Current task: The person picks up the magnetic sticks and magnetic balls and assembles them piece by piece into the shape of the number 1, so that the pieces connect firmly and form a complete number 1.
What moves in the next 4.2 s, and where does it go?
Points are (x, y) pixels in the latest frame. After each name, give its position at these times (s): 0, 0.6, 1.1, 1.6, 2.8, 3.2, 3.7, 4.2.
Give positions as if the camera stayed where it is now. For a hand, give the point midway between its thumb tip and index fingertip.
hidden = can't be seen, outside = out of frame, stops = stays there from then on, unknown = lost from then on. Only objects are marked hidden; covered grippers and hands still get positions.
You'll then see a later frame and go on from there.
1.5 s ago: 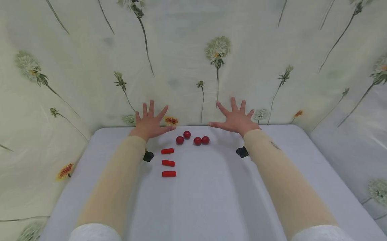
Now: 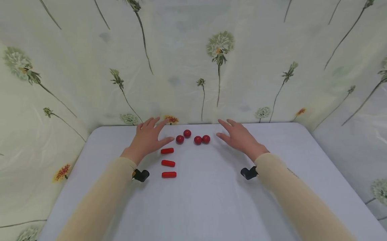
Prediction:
red magnetic ball: (206, 139) (206, 139) (206, 139) (206, 139) (208, 140) (211, 143) (210, 147) (210, 147)
left hand: (178, 130) (171, 148) (174, 166) (176, 171) stops
right hand: (225, 128) (219, 137) (215, 139) (213, 139) (214, 139) (216, 141) (216, 146) (216, 146)

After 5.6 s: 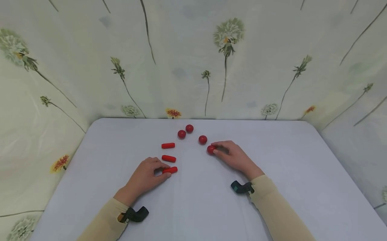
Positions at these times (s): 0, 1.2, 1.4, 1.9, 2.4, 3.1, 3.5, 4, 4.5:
red magnetic stick: (171, 170) (192, 167) (195, 166) (201, 162) (204, 158) (206, 159) stops
left hand: (178, 170) (200, 167) (203, 165) (209, 162) (212, 159) (213, 160) (213, 160) (213, 161) (194, 159)

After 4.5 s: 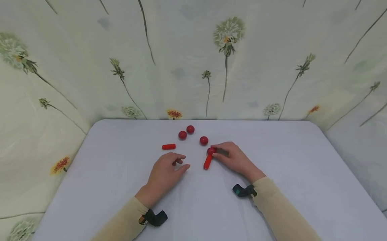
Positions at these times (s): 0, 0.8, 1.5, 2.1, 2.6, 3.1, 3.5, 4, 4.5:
red magnetic ball: (183, 135) (183, 135) (183, 135) (182, 135) (180, 134) (174, 133) (166, 133) (164, 142) (177, 157)
left hand: (195, 161) (174, 141) (182, 136) (189, 133) (189, 134) (183, 133) (176, 132) (174, 139) (187, 156)

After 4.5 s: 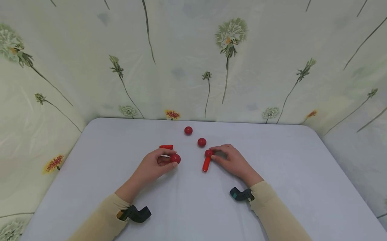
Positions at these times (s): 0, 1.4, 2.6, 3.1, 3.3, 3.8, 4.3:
red magnetic ball: (175, 159) (192, 181) (198, 177) (200, 174) stops
left hand: (185, 157) (201, 178) (206, 175) (208, 173) stops

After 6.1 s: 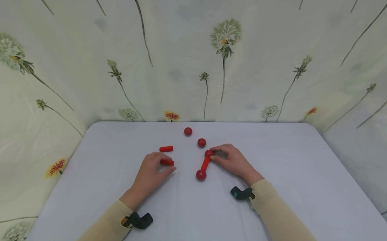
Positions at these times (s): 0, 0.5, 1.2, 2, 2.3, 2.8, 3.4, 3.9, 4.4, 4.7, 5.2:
red magnetic stick: (167, 162) (167, 162) (167, 162) (166, 165) (167, 166) (173, 170) (183, 178) (186, 179) (190, 182) (191, 182) (194, 182)
left hand: (181, 163) (177, 161) (177, 162) (177, 163) (177, 164) (183, 168) (193, 175) (196, 177) (200, 179) (201, 179) (204, 180)

